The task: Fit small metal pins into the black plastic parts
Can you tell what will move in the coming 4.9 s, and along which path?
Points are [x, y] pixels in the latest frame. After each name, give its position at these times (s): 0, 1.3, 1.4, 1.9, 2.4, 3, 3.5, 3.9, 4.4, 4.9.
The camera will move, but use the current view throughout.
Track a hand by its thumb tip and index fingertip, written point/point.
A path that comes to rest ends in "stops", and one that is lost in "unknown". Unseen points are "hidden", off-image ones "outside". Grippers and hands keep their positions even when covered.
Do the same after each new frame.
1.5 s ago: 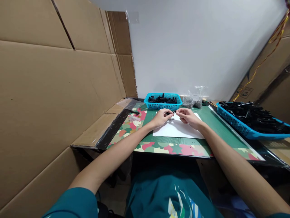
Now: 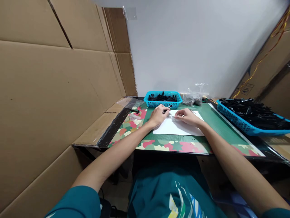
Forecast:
black plastic clip part: [166, 110] [168, 113] [168, 113] [169, 113] [169, 112] [171, 112] [173, 105] [173, 105] [173, 106] [176, 106]
left hand: [169, 110]/[170, 111] [175, 113]/[174, 115] [175, 113]/[174, 115] [174, 114]/[173, 115] [173, 113]/[172, 115] [173, 112]/[172, 114] [176, 111]/[171, 102] [176, 113]/[172, 106] [175, 112]/[171, 107] [174, 109]/[174, 108]
right hand: [174, 117]/[175, 120] [175, 111]/[177, 114] [174, 112]/[176, 115] [174, 113]/[176, 115] [173, 112]/[175, 114] [173, 112]/[174, 114] [175, 109]/[176, 111] [177, 109]/[176, 112] [175, 110]/[174, 113] [174, 110]/[173, 112]

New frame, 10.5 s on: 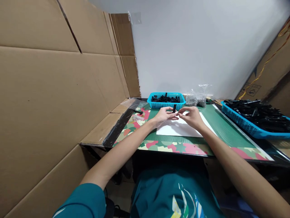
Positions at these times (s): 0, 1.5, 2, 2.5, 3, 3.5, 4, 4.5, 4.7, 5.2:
left hand: [179, 113]/[175, 111] [179, 111]/[181, 109] [179, 111]/[179, 110] [177, 107]/[176, 113] [177, 108]/[177, 113] [175, 107]/[178, 109] [177, 107]/[179, 105] stops

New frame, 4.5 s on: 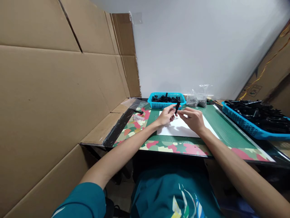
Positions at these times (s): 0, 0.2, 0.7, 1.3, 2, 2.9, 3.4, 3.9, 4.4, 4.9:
black plastic clip part: [177, 107] [177, 107] [176, 106] [175, 107] [178, 108] [178, 110] [178, 110] [178, 111] [178, 111] [176, 114]
left hand: [178, 108]/[181, 106] [178, 107]/[181, 105] [178, 108]/[180, 106] [177, 107]/[179, 106] [179, 109]/[181, 106] [179, 110]/[183, 109] [180, 110]/[182, 112] [180, 111]/[181, 113] [179, 111]/[181, 112] [178, 110]/[178, 115]

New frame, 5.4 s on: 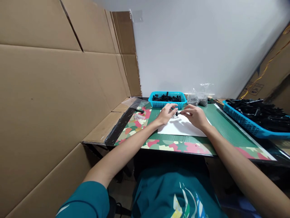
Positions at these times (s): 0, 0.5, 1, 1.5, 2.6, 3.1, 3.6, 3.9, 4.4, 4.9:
black plastic clip part: [178, 113] [181, 117] [183, 122] [183, 123] [170, 108] [168, 107] [170, 108] stops
left hand: [178, 109]/[178, 107] [179, 118]/[178, 117] [182, 124]/[181, 123] [183, 125]/[182, 125] [175, 109]/[174, 108] [172, 106]/[170, 106] [170, 109]/[175, 108] [173, 111]/[175, 109] [179, 111]/[178, 112] [179, 108]/[175, 111]
right hand: [182, 112]/[180, 114] [182, 109]/[181, 112] [183, 104]/[184, 119] [182, 104]/[186, 119] [210, 95]/[202, 108] unknown

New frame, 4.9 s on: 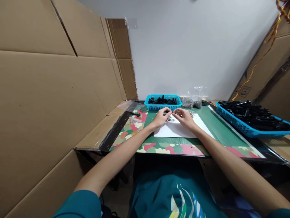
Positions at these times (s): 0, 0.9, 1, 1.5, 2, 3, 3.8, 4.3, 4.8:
black plastic clip part: [166, 113] [168, 114] [168, 114] [168, 114] [169, 114] [167, 112] [171, 114] stops
left hand: [174, 111]/[171, 113] [176, 114]/[174, 115] [176, 113]/[173, 115] [176, 114]/[173, 117] [176, 114]/[174, 116] [170, 112]/[171, 113] [173, 116]/[174, 114] stops
right hand: [172, 113]/[174, 115] [174, 112]/[174, 114] [174, 112]/[174, 114] [174, 113]/[176, 116] [175, 113]/[176, 116] [179, 112]/[182, 116] [190, 116]/[188, 118] stops

